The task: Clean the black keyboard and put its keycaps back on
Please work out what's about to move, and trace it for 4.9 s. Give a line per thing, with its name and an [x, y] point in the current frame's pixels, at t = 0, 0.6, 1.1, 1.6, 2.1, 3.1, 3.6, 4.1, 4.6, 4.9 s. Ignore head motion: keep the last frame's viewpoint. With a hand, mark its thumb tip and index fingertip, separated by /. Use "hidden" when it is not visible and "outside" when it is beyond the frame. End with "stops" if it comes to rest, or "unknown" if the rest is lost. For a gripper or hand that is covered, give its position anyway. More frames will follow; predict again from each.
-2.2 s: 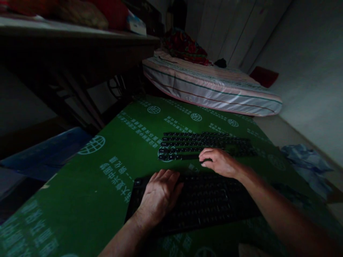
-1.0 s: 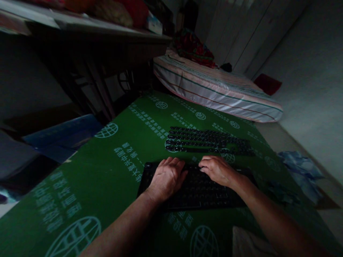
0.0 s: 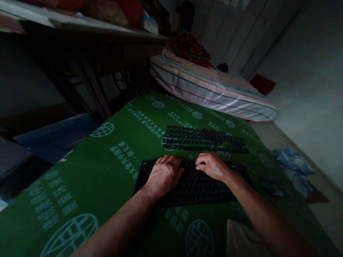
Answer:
right hand: [197, 168]/[196, 169] [197, 167]/[193, 171] [194, 174]/[193, 165] [196, 172]/[193, 164] [195, 172]/[193, 165] [197, 166]/[195, 168] stops

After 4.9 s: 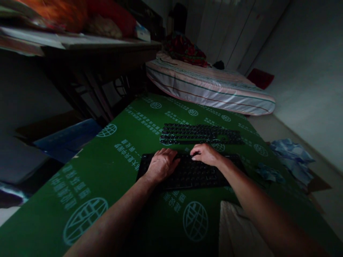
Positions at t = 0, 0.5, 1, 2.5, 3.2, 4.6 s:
small black keycap: [192, 156] [193, 155] [197, 155] [197, 154] [198, 150] [196, 155]
right hand: [193, 159]/[190, 157] [195, 157]/[193, 157] [197, 158]/[197, 154] [197, 155]/[194, 153] [199, 153]/[198, 150] [195, 158]/[195, 155]

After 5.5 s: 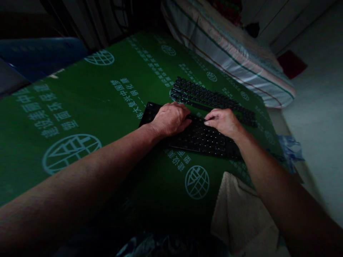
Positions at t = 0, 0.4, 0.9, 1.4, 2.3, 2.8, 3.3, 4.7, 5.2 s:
left hand: [190, 121]/[188, 117] [190, 121]/[187, 116] [190, 121]/[187, 116] [190, 121]/[187, 116] [188, 120]/[186, 117] [187, 120]/[184, 117] [187, 120]/[185, 116] [152, 109]/[154, 108] [159, 111]/[158, 109]
right hand: [204, 123]/[204, 122] [204, 123]/[205, 122] [205, 124]/[204, 123] [204, 123]/[204, 122] [204, 122]/[204, 121] [202, 121]/[203, 120] [203, 116]/[202, 117] [200, 120]/[198, 124] [201, 119]/[198, 124]

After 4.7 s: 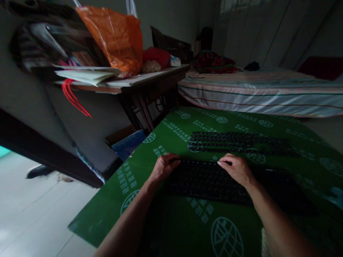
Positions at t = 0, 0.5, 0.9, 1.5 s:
left hand: [179, 162]/[181, 160] [184, 161]/[184, 160] [187, 161]/[185, 161] [193, 161]/[191, 161]

